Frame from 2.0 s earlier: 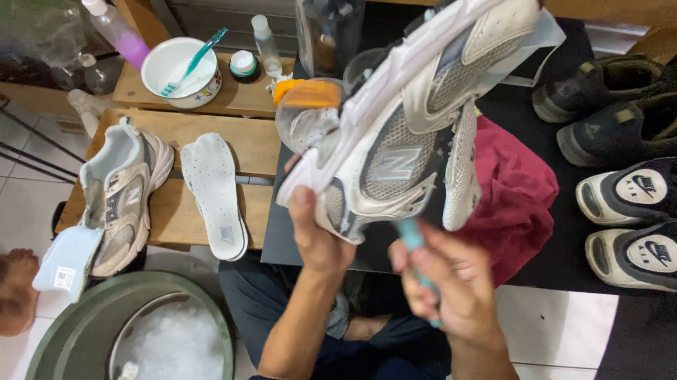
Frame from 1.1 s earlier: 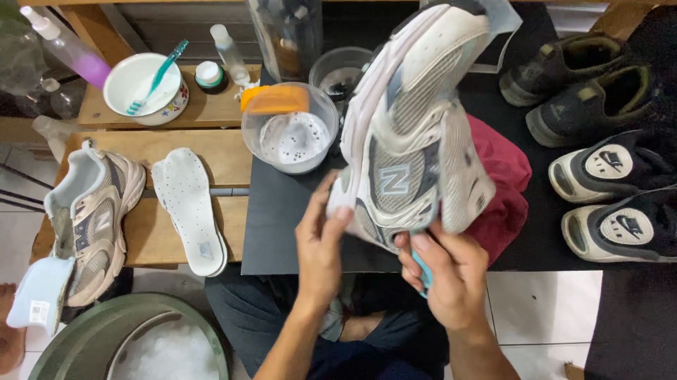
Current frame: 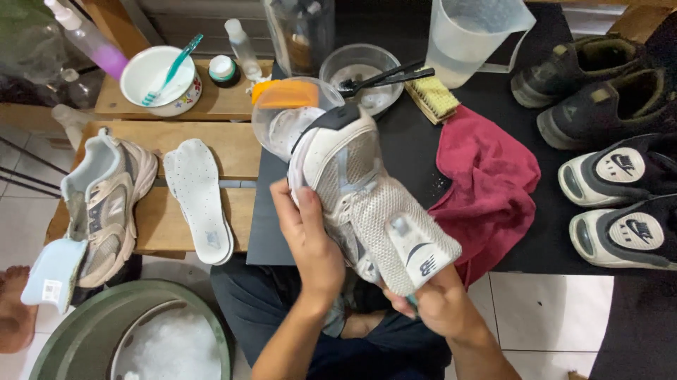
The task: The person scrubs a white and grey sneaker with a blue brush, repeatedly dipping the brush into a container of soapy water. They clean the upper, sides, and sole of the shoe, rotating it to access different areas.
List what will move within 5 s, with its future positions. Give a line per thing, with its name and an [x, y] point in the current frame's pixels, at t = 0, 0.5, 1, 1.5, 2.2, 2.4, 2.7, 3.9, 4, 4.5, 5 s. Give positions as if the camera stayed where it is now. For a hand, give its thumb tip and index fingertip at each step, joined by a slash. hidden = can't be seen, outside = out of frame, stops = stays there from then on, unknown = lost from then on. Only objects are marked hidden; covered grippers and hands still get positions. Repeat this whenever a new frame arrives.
white and grey sneaker: [365, 201] [366, 215] [353, 213] [372, 230] [367, 217] [361, 201] [329, 202] [308, 172] [289, 160] [325, 167] [340, 177]
blue scrub brush with white bristles: [410, 300] hidden hidden hidden hidden [430, 278] [340, 245] [343, 240] [349, 240] [348, 221] [368, 241]
left hand: [300, 193]/[311, 192] [315, 201]/[324, 152] [298, 200]/[303, 154] [319, 222]/[318, 172] [308, 194]/[313, 160] [342, 220]/[302, 161] [292, 196]/[275, 171] [227, 163]/[269, 120] [201, 153]/[240, 107] [250, 153]/[296, 113] [262, 165]/[288, 124]
right hand: [396, 273]/[388, 262] [416, 267]/[412, 247] [416, 270]/[424, 292] [419, 279]/[408, 262] [423, 270]/[426, 279] [409, 268]/[413, 260] [361, 288]/[356, 258] [361, 264]/[356, 242] [374, 272]/[365, 245] [372, 257]/[369, 237] [387, 265]/[385, 257]

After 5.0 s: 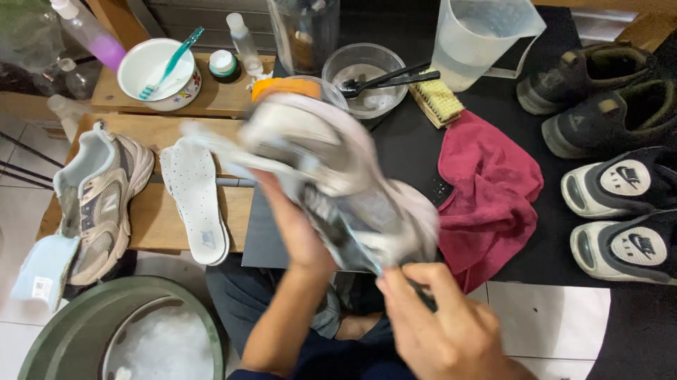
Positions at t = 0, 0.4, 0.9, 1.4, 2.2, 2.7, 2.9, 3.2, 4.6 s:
white and grey sneaker: [338, 185] [331, 176] [352, 193] [330, 184] [347, 238] [414, 254] [419, 256] [404, 246] [340, 208]
blue scrub brush with white bristles: [365, 253] [354, 246] [369, 247] [412, 283] [445, 339] [498, 358] [496, 355] [478, 345] [382, 261]
left hand: [257, 172]/[286, 127] [253, 167]/[283, 127] [282, 186]/[295, 146] [245, 180]/[275, 128] [305, 237]/[335, 182] [338, 237]/[364, 182] [338, 237]/[367, 180] [331, 232]/[357, 179] [276, 201]/[304, 156]
right hand: [384, 279]/[382, 271] [374, 280]/[370, 262] [388, 286]/[386, 271] [431, 299]/[426, 282] [466, 354]/[479, 370] [496, 358]/[509, 374] [494, 350]/[512, 369] [471, 341]/[488, 359] [409, 289]/[415, 291]

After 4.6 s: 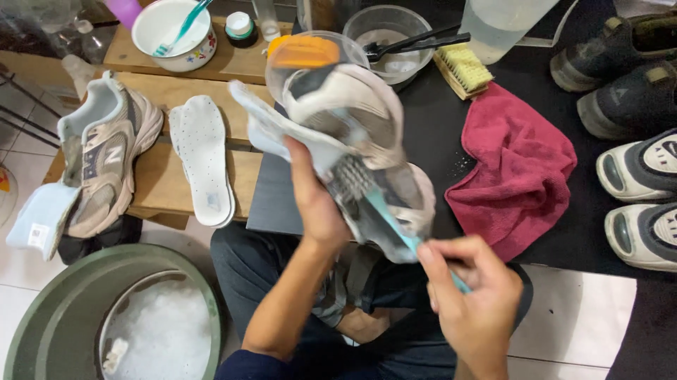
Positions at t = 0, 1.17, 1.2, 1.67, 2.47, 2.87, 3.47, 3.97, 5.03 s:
white and grey sneaker: [354, 158] [395, 88] [398, 86] [408, 15] outside outside outside outside outside
blue scrub brush with white bristles: [397, 224] [427, 194] [431, 191] [484, 104] outside outside outside outside [480, 36]
left hand: [284, 141]/[317, 101] [321, 41]/[341, 2] [333, 48]/[344, 13] unknown
right hand: [425, 254]/[432, 257] [449, 234]/[466, 235] [453, 222]/[470, 223] [496, 150]/[527, 150] outside [455, 16]/outside [479, 49]/outside [477, 35]/outside [481, 125]/[505, 67]

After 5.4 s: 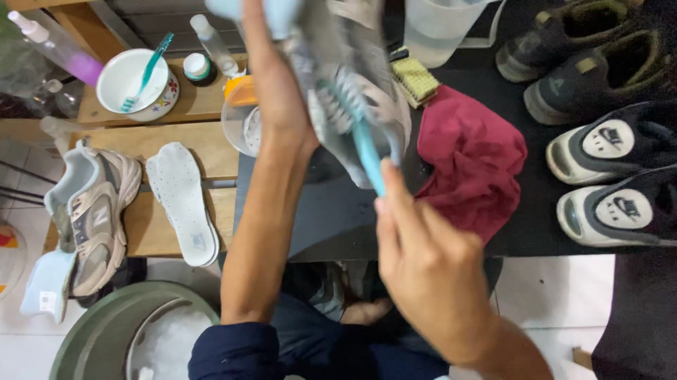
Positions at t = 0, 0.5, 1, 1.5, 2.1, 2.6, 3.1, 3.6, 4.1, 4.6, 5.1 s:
white and grey sneaker: [344, 63] [345, 70] [332, 77] [331, 85] [321, 107] [286, 115] [287, 130] [258, 122] [268, 127] [303, 188] [273, 215]
blue scrub brush with white bristles: [363, 142] [350, 122] [328, 116] [342, 129] [334, 166] [351, 209] [339, 216] [325, 216] [334, 211] [388, 225] [380, 232]
left hand: outside [253, 20]/outside [238, 44]/[280, 4] [253, 59]/[301, 21] [242, 112]/[256, 72] [200, 107]/[232, 57] [210, 132]/[225, 89] [177, 133]/[217, 78] [202, 146]/[189, 119] [244, 217]/[222, 185] [260, 247]/[197, 222]
right hand: [382, 203]/[386, 164] [366, 174]/[364, 140] [342, 179]/[345, 139] [358, 183]/[356, 145] [354, 209]/[348, 179] [384, 265]/[381, 238] [364, 268]/[363, 236] [343, 269]/[342, 242] [349, 258]/[350, 232] [407, 242]/[397, 218] [427, 264]/[403, 234]

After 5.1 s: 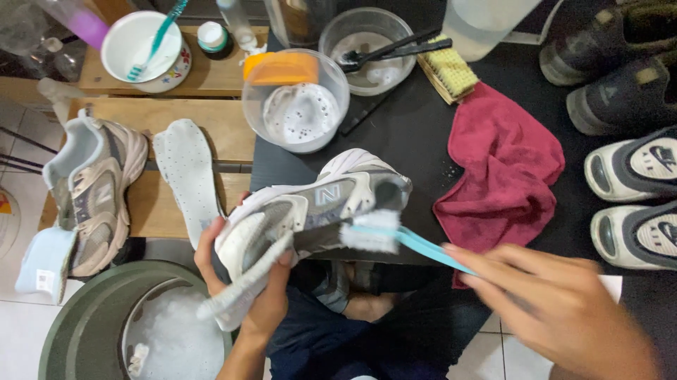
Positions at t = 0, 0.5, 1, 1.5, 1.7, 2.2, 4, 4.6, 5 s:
white and grey sneaker: [301, 216] [295, 215] [316, 197] [318, 195] [320, 196] [317, 191] [346, 186] [358, 197] [373, 201]
blue scrub brush with white bristles: [418, 245] [303, 93] [317, 64] [354, 93] [415, 133] [426, 197] [434, 209] [430, 212] [449, 224]
left hand: [287, 252]/[219, 219] [270, 266]/[218, 212] [277, 243]/[256, 197] [286, 233]/[243, 191] [289, 238]/[241, 191] [281, 226]/[239, 195] [313, 230]/[209, 247] [376, 249]/[427, 191] [391, 230]/[432, 161]
right hand: [468, 285]/[446, 251] [331, 107]/[321, 97] [354, 76]/[338, 57] [386, 102]/[368, 84] [463, 144]/[433, 138] [466, 226]/[449, 201] [465, 239]/[454, 217] [451, 253]/[435, 213] [450, 242]/[429, 207]

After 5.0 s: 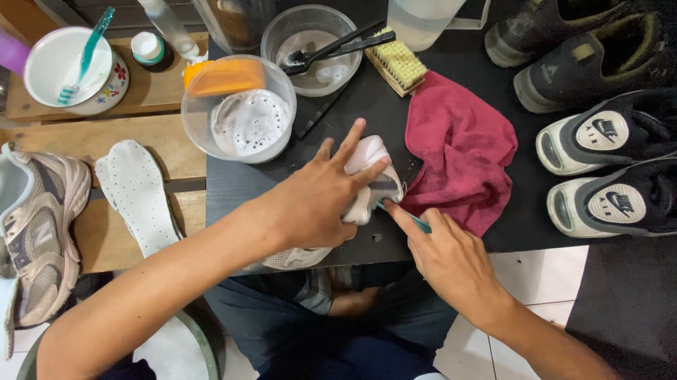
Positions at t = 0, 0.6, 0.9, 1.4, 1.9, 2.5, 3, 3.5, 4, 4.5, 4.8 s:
white and grey sneaker: [333, 206] [332, 208] [335, 209] [328, 212] [315, 208] [317, 208] [321, 210] [320, 211] [321, 212] [332, 216] [329, 215]
blue scrub brush with white bristles: [413, 220] [398, 222] [405, 219] [377, 221] [372, 229] [398, 215] [406, 215] [414, 199] [402, 226] [379, 234] [392, 210]
left hand: [355, 233]/[387, 159] [376, 207]/[378, 152] [379, 204]/[378, 151] [370, 202]/[377, 150] [353, 181]/[372, 144] [347, 171]/[370, 141] [351, 178]/[368, 143] [357, 184]/[376, 148] [355, 183]/[374, 146] [377, 202]/[377, 150] [373, 197]/[375, 145]
right hand: [416, 237]/[390, 205] [411, 249]/[381, 207] [410, 242]/[385, 203] [408, 246]/[382, 220] [405, 245]/[382, 222] [424, 234]/[404, 214] [423, 240]/[413, 211] [427, 235]/[424, 228] [417, 249]/[403, 221] [398, 251]/[403, 248] [407, 243]/[411, 237]

